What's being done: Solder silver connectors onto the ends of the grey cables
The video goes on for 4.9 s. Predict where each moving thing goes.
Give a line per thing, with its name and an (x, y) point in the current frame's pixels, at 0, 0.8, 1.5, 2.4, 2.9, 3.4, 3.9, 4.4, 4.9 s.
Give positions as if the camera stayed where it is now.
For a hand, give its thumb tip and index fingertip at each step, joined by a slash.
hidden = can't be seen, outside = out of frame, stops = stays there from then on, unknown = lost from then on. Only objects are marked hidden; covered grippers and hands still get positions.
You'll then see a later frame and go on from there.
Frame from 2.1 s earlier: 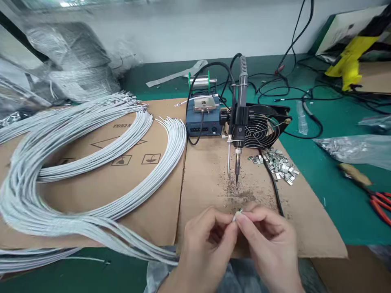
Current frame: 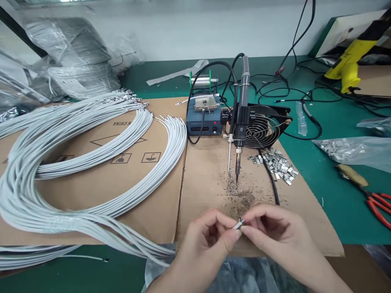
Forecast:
grey cable: (237, 225) (227, 222) (183, 240) (194, 225) stops
silver connector: hidden (290, 183) (263, 176) (238, 184) stops
left hand: (240, 230)/(240, 238) (231, 219)/(222, 231) (224, 192)/(220, 199) (233, 186)/(232, 192) stops
right hand: (242, 224)/(242, 228) (286, 186)/(284, 185) (266, 177)/(266, 177) (237, 182)/(237, 183) (237, 184)/(238, 183) (237, 184)/(237, 185) stops

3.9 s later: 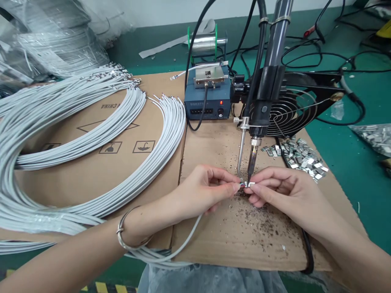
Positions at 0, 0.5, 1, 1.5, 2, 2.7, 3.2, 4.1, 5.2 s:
grey cable: (191, 234) (190, 235) (191, 235) (192, 235) (191, 235) (192, 235) (189, 234) (188, 235) (193, 245)
silver connector: (250, 185) (251, 185) (252, 184) (252, 185) (252, 184) (251, 184) (251, 185) (251, 185) (256, 200)
left hand: (245, 187)/(239, 193) (246, 188)/(240, 193) (246, 187)/(241, 192) (247, 187)/(243, 191) (246, 187)/(241, 192) (245, 187)/(241, 191) (245, 189)/(243, 194) (245, 192)/(241, 194) (255, 203)/(246, 207)
right hand: (248, 186)/(248, 186) (248, 186)/(249, 187) (250, 183)/(249, 188) (251, 185)/(250, 187) (248, 191)/(250, 187) (248, 187)/(249, 186) (248, 189)/(249, 187) (250, 186)/(250, 185) (268, 209)/(261, 208)

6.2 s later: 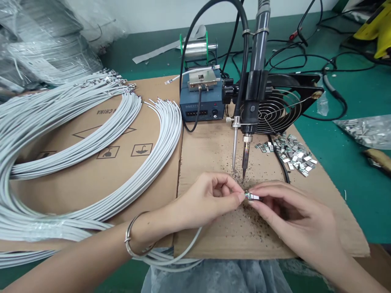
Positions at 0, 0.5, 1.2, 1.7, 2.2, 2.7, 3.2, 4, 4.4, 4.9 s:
grey cable: (192, 243) (191, 239) (191, 233) stops
silver connector: (253, 197) (248, 188) (246, 180) stops
left hand: (248, 197)/(242, 202) (242, 191)/(239, 195) (241, 183)/(235, 188) (241, 184)/(235, 189) (243, 182)/(236, 187) (243, 184)/(237, 187) (245, 186)/(236, 189) (241, 184)/(236, 187) stops
right hand: (255, 202)/(251, 198) (245, 188)/(248, 188) (246, 179)/(245, 179) (247, 179)/(245, 181) (245, 179)/(246, 181) (247, 180)/(249, 181) (249, 179)/(248, 180) (246, 181)/(246, 179) (245, 182)/(246, 180) (247, 179)/(247, 181)

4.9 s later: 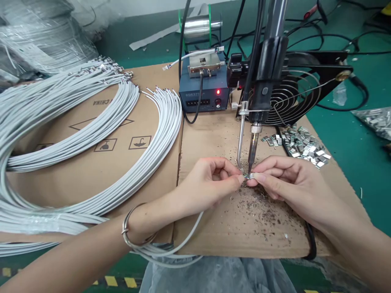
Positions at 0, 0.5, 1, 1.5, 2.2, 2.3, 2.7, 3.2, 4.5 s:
grey cable: (192, 231) (193, 230) (193, 231) (192, 232) (192, 233) (193, 233) (193, 231) (191, 232) (195, 242)
silver connector: (251, 176) (251, 175) (251, 176) (251, 176) (251, 177) (250, 177) (251, 178) (250, 179) (255, 189)
left hand: (248, 180)/(240, 184) (250, 179)/(240, 183) (245, 180)/(238, 184) (246, 179)/(240, 183) (251, 182)/(242, 185) (251, 181)/(241, 186) (251, 178)/(239, 184) (247, 179)/(239, 185) (255, 195)/(246, 196)
right hand: (252, 174)/(253, 177) (252, 174)/(251, 176) (250, 175)/(250, 177) (250, 176)/(251, 178) (251, 176)/(251, 178) (251, 175)/(251, 177) (251, 178)/(250, 180) (251, 180)/(250, 182) (269, 197)/(260, 196)

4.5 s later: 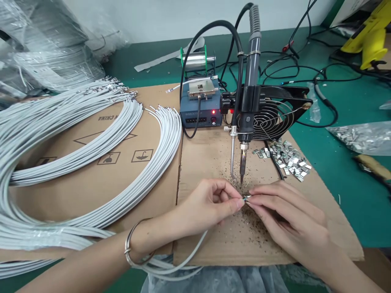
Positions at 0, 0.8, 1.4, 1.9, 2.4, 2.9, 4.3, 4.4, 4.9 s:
grey cable: (195, 249) (196, 251) (196, 251) (195, 250) (196, 242) stops
silver connector: (247, 198) (246, 198) (245, 196) (249, 197) (245, 190) (242, 186) stops
left hand: (248, 203)/(241, 205) (247, 203)/(241, 206) (245, 199)/(240, 204) (246, 198)/(240, 204) (243, 192)/(236, 197) (241, 188)/(233, 192) stops
right hand: (260, 205)/(252, 204) (255, 201)/(252, 205) (248, 202)/(248, 206) (251, 197)/(249, 195) (245, 192)/(244, 192) (243, 187)/(242, 186) (245, 186)/(244, 187) (246, 187)/(244, 186) (242, 187)/(242, 186)

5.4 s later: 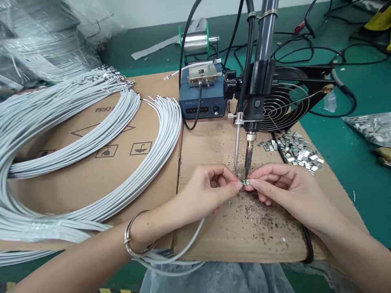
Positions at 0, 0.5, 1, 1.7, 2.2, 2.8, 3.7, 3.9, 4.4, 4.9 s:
grey cable: (194, 237) (194, 237) (194, 237) (195, 237) (192, 244) (189, 245) (188, 246) (188, 246) (188, 250) (188, 255)
silver connector: (247, 182) (248, 182) (248, 182) (248, 182) (248, 185) (248, 183) (248, 183) (248, 183) (250, 186) (256, 193)
left hand: (248, 187)/(239, 191) (249, 186)/(238, 190) (249, 186)/(239, 190) (247, 186)/(239, 190) (243, 192)/(244, 193) (235, 190)/(243, 189) (235, 190)/(241, 188) (235, 189)/(242, 187) (238, 194)/(245, 190) (244, 205)/(248, 199)
right hand: (246, 182)/(247, 182) (248, 182)/(248, 181) (249, 181)/(249, 181) (249, 184)/(248, 182) (250, 183)/(248, 184) (248, 183)/(247, 183) (250, 183)/(248, 182) (249, 182)/(249, 183) (251, 184)/(249, 185) (259, 191)/(260, 195)

